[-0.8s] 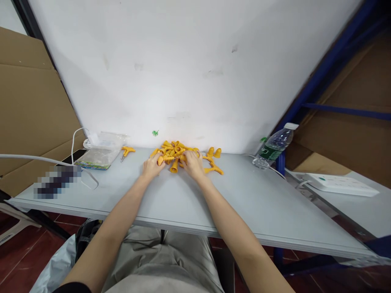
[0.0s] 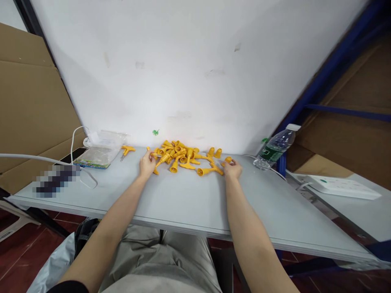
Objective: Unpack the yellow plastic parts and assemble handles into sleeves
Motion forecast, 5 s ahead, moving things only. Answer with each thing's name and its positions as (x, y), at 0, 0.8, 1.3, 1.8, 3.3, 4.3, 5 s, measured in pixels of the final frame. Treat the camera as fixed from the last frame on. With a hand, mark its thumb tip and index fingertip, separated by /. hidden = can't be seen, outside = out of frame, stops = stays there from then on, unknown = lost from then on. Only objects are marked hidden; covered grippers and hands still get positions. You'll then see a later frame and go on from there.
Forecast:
yellow T-handle corkscrew: (150, 154) (143, 151) (143, 156) (137, 147) (137, 151) stops
yellow plastic sleeve: (229, 161) (228, 154) (224, 153) stops
yellow T-handle corkscrew: (217, 170) (217, 170) (217, 170) hidden (167, 160) stops
yellow plastic sleeve: (203, 172) (203, 172) (203, 172) (203, 172) (180, 160) stops
left hand: (152, 158)/(155, 153) (148, 154)/(147, 150) (146, 156)/(145, 152) (149, 150)/(141, 145) (171, 160)/(174, 155) (168, 160)/(171, 154) (163, 160)/(168, 153)
right hand: (225, 161)/(229, 159) (221, 158)/(222, 156) (222, 158)/(220, 156) unknown

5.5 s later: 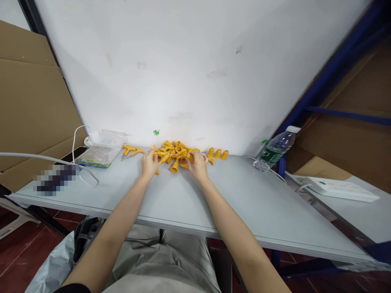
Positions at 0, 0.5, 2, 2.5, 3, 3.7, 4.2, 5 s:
yellow T-handle corkscrew: (155, 152) (141, 150) (129, 148) stops
yellow plastic sleeve: (191, 157) (193, 158) (235, 152) (229, 159) (229, 157) (228, 154) stops
yellow T-handle corkscrew: (210, 160) (210, 160) (210, 160) (210, 160) (210, 160) (210, 160) (205, 160) (168, 160)
yellow plastic sleeve: hidden hidden (198, 156) (198, 156) (198, 156) (198, 156) (197, 157) (183, 153)
left hand: (155, 156)/(159, 151) (142, 150)/(143, 148) (134, 154)/(137, 151) (135, 156)/(138, 152) (139, 154)/(139, 149) (141, 155)/(141, 151) (143, 154)/(144, 150) (172, 163)/(173, 154)
right hand: (188, 159)/(187, 154) (189, 158)/(190, 154) (230, 153)/(233, 152) (227, 158)/(228, 158) unknown

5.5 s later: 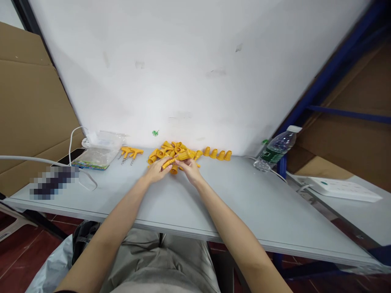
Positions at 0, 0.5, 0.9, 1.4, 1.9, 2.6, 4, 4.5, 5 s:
yellow T-handle corkscrew: (169, 163) (168, 159) (163, 156) (162, 157) (164, 159) (154, 152) (140, 148) (134, 141) (133, 150)
yellow plastic sleeve: (183, 155) (182, 156) (178, 158) (177, 159) (177, 163) (213, 158) (208, 151) stops
left hand: (171, 166)/(173, 158) (166, 161)/(168, 156) (160, 158)/(162, 152) (159, 159)/(162, 153) (161, 161)/(164, 155) (155, 155)/(156, 154) (153, 157)/(145, 144) (137, 149)/(140, 142) (136, 158)/(137, 152)
right hand: (175, 160)/(174, 158) (178, 157)/(177, 157) (179, 155)/(180, 160) (179, 162)/(176, 156) (177, 165)/(174, 161) (209, 159)/(214, 155) (203, 162)/(203, 159) (203, 163)/(203, 161) (202, 162)/(199, 161)

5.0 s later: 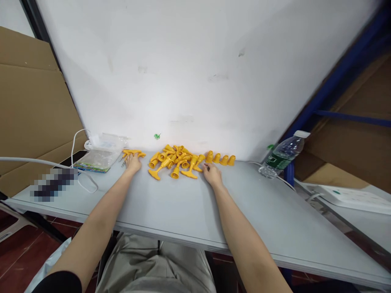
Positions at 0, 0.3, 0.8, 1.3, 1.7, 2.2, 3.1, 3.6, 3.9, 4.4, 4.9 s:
yellow T-handle corkscrew: (189, 173) (189, 173) (189, 173) (196, 158) (175, 163) (166, 160) (168, 164) stops
yellow plastic sleeve: (201, 159) (201, 159) (202, 161) (200, 157) (192, 157) (182, 159) (183, 168) (181, 164) (181, 165) (183, 164) (196, 159)
left hand: (138, 161)/(138, 154) (136, 161)/(137, 154) (149, 157)/(149, 150) (156, 160)/(159, 154) (173, 168)/(173, 160) (163, 162)/(165, 154) (163, 165)/(169, 160) (166, 168)/(168, 164) (166, 169)/(168, 163) (168, 169)/(170, 164) (167, 167)/(167, 162)
right hand: (204, 166)/(201, 165) (195, 168)/(194, 165) (198, 168)/(199, 168) (201, 164)/(206, 158) (181, 160)/(182, 156) (186, 156)/(184, 162) (179, 168)/(180, 169) (184, 166)/(180, 165) (180, 168)/(178, 164) (186, 165)/(182, 162) (192, 161)/(191, 157)

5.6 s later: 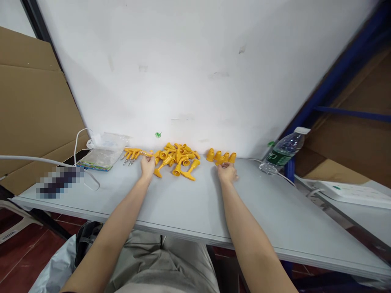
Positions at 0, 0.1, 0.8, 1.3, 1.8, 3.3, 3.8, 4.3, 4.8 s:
yellow T-handle corkscrew: (147, 155) (147, 152) (137, 146) (138, 148) (138, 151) stops
yellow plastic sleeve: (221, 162) (218, 158) (218, 154) stops
yellow T-handle corkscrew: (188, 174) (188, 174) (188, 174) (190, 173) (188, 155) (152, 153) (140, 154) (135, 150) (140, 155)
yellow plastic sleeve: (195, 164) (195, 164) (195, 164) (196, 164) (200, 159) (220, 155) (224, 161) (225, 156) (225, 156)
left hand: (154, 156)/(153, 154) (153, 155)/(149, 150) (144, 155)/(145, 147) (141, 159)/(142, 155) (142, 158)/(143, 155) (155, 154)/(151, 153) (144, 153)/(142, 153) (145, 157)/(140, 149) (146, 162)/(145, 156)
right hand: (220, 165)/(222, 163) (218, 166)/(217, 165) (205, 163)/(201, 160) (200, 170)/(190, 163) (199, 160)/(194, 159) (218, 157)/(220, 153) (223, 165)/(225, 162) (216, 167)/(217, 164) (213, 165)/(212, 163)

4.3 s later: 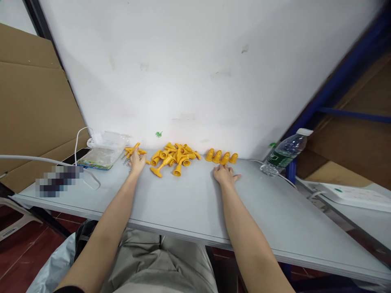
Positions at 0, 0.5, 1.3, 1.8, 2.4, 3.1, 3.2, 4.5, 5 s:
yellow T-handle corkscrew: (135, 150) (140, 155) stops
yellow T-handle corkscrew: (182, 159) (182, 159) (187, 157) (190, 150) (168, 158) (167, 161) stops
yellow plastic sleeve: (178, 170) (178, 170) (185, 167) (195, 161) (180, 161) stops
left hand: (145, 156)/(140, 148) (146, 162)/(145, 156) (144, 161)/(145, 156) (148, 157)/(148, 151) (168, 162)/(172, 153) (166, 164)/(170, 157) (165, 165)/(169, 158) (166, 166)/(168, 158) (164, 165)/(165, 159)
right hand: (217, 167)/(217, 165) (214, 166)/(212, 163) (183, 170)/(182, 166) (190, 160)/(192, 157) (180, 164)/(174, 159) (180, 162)/(178, 163) (179, 163)/(177, 163) (184, 160)/(178, 160) (181, 163)/(177, 160)

